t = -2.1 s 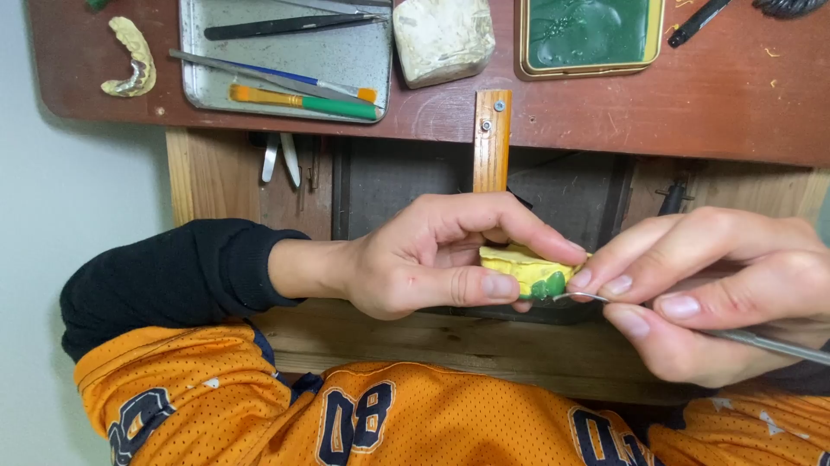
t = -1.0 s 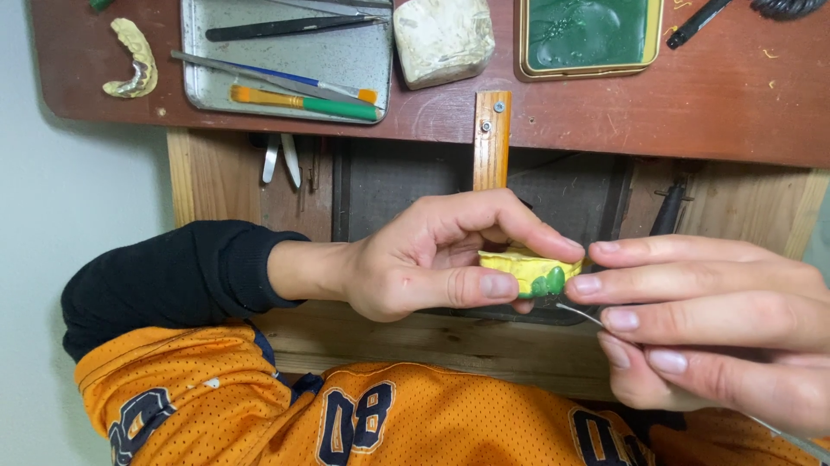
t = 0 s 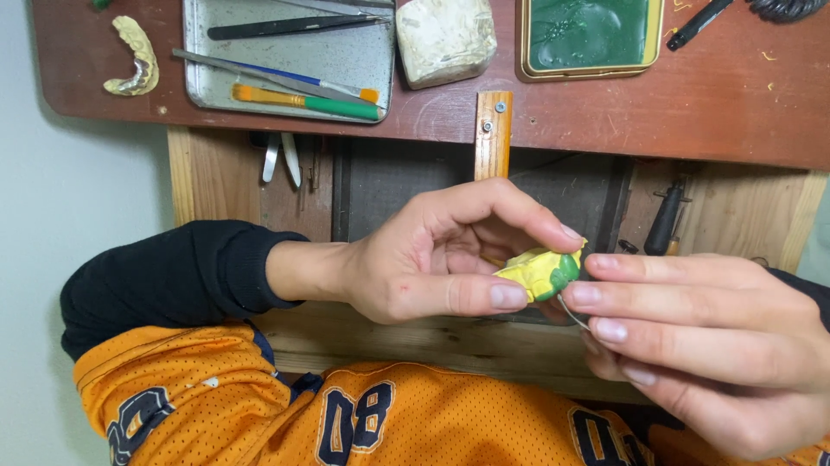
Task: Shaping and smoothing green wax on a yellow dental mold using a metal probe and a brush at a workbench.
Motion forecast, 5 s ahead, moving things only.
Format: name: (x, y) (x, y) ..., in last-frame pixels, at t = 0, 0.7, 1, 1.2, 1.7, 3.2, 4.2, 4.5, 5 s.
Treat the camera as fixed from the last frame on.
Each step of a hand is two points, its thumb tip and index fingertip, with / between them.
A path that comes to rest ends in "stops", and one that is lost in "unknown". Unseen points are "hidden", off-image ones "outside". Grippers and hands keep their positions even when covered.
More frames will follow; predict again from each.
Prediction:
left hand: (514, 300)/(564, 244) (516, 314)/(551, 250) (518, 315)/(549, 248) (515, 315)/(548, 248) (516, 320)/(549, 253) (516, 320)/(551, 254) (515, 323)/(550, 258) (515, 325)/(550, 259) (516, 330)/(549, 263)
right hand: (615, 359)/(599, 325) (615, 363)/(596, 333) (618, 362)/(597, 331) (615, 359)/(598, 328) (619, 364)/(600, 330) (629, 364)/(600, 332) (628, 364)/(603, 331) (628, 367)/(603, 334) (635, 369)/(606, 336)

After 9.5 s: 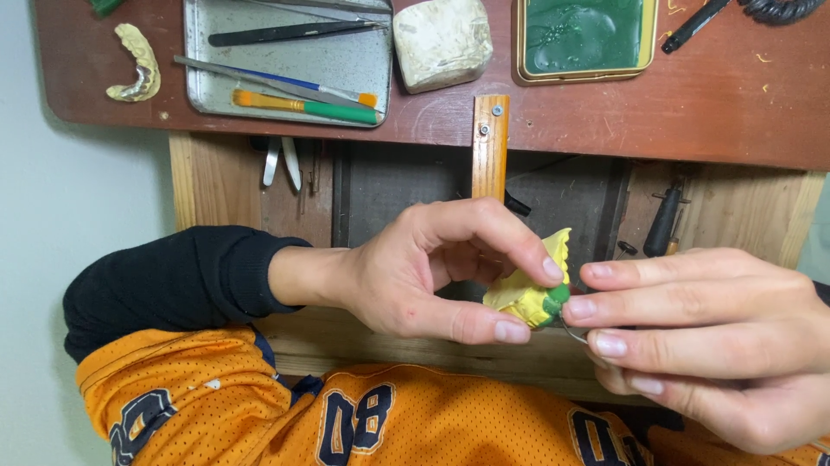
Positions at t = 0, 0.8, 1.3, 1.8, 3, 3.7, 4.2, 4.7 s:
yellow dental mold with green wax: (530, 293) (533, 299) (534, 302) (534, 302) (535, 301) (545, 271) (530, 280) (524, 296)
metal dental probe: (578, 338) (587, 340) (586, 339) (587, 338) (589, 337) (604, 327) (581, 329) (572, 331)
left hand: (512, 340)/(542, 275) (503, 356)/(540, 265) (505, 358)/(548, 265) (504, 356)/(549, 264) (503, 354)/(546, 267) (515, 308)/(545, 240) (513, 327)/(530, 250) (511, 339)/(508, 270)
right hand: (624, 376)/(603, 345) (641, 374)/(613, 345) (639, 373)/(612, 342) (630, 371)/(608, 343) (641, 375)/(611, 341) (677, 367)/(627, 324) (642, 367)/(605, 330) (633, 370)/(598, 331)

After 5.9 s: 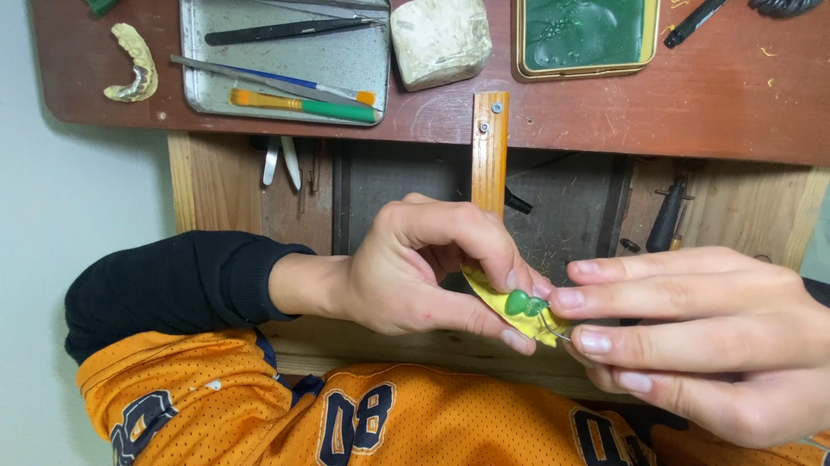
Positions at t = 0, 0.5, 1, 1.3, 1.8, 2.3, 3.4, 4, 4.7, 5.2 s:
metal dental probe: (562, 337) (560, 332) (559, 336) (560, 333) (558, 338) (566, 344) (567, 342) (566, 344) (714, 348) (707, 335)
left hand: (513, 354)/(509, 291) (515, 349)/(507, 290) (517, 352)/(510, 295) (517, 348)/(510, 294) (517, 352)/(509, 298) (514, 356)/(507, 298) (510, 350)/(515, 291) (513, 359)/(514, 295) (519, 346)/(504, 289) (522, 339)/(503, 285)
right hand: (616, 379)/(589, 342) (603, 376)/(585, 338) (604, 380)/(584, 339) (601, 375)/(586, 343) (605, 379)/(585, 342) (634, 382)/(597, 345) (626, 379)/(596, 342) (626, 381)/(594, 346) (587, 327)/(643, 325) (578, 326)/(642, 313)

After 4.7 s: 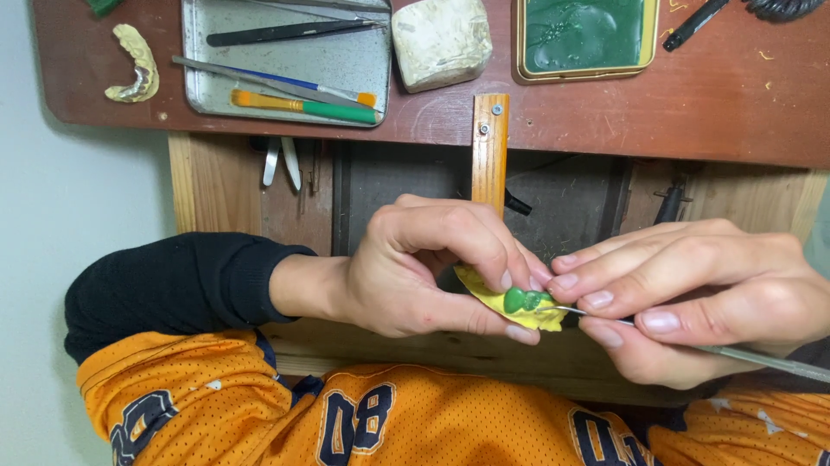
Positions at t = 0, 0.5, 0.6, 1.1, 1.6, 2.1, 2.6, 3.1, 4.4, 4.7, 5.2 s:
metal dental probe: (713, 348) (706, 335) (705, 336) (705, 337) (705, 337) (708, 334) (709, 334) (716, 322) (712, 328) (704, 374) (717, 372)
left hand: (519, 346)/(505, 289) (523, 339)/(504, 286) (523, 339)/(504, 286) (518, 339)/(504, 287) (523, 341)/(504, 287) (522, 341)/(503, 289) (523, 344)/(505, 292) (519, 342)/(506, 278) (524, 342)/(499, 299) (514, 329)/(501, 298) (514, 344)/(497, 312)
right hand: (587, 327)/(643, 325) (578, 326)/(642, 313) (579, 327)/(641, 312) (581, 322)/(641, 312) (583, 324)/(640, 312) (583, 327)/(641, 315) (581, 328)/(641, 315) (612, 314)/(667, 301) (606, 323)/(655, 311) (610, 332)/(618, 327) (617, 327)/(627, 327)

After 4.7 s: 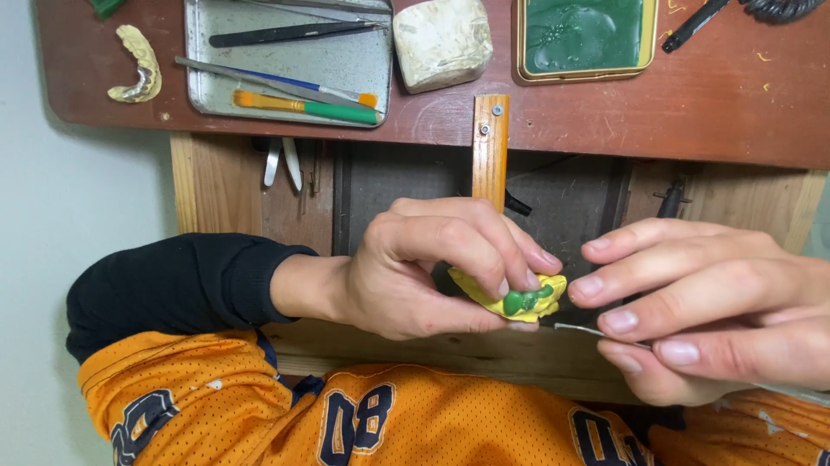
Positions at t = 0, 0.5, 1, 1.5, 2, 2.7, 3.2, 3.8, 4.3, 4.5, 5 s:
yellow dental mold with green wax: (516, 299) (519, 308) (515, 269) (459, 246) (502, 206) (509, 182) (510, 180) (509, 184) stops
metal dental probe: (700, 368) (713, 365) (731, 369) (661, 342) (578, 195) (574, 166) (607, 191) stops
tool with reddish-brown handle: hidden hidden hidden hidden hidden hidden hidden hidden (622, 224) (625, 229) (633, 239)
left hand: (514, 328)/(501, 297) (513, 342)/(497, 310) (504, 284)/(518, 198) (470, 218)/(522, 167) (496, 201)/(523, 152) (498, 196)/(530, 160) (499, 197)/(529, 149) (498, 200)/(527, 159) stops
right hand: (609, 331)/(617, 327) (617, 326)/(626, 326) (615, 341)/(655, 345) (588, 304)/(593, 309) (614, 211)/(620, 213) (558, 204)/(578, 187) (676, 188)/(685, 204) (683, 177)/(672, 164) (634, 201)/(662, 179) (632, 201)/(662, 199) (623, 203)/(655, 190)

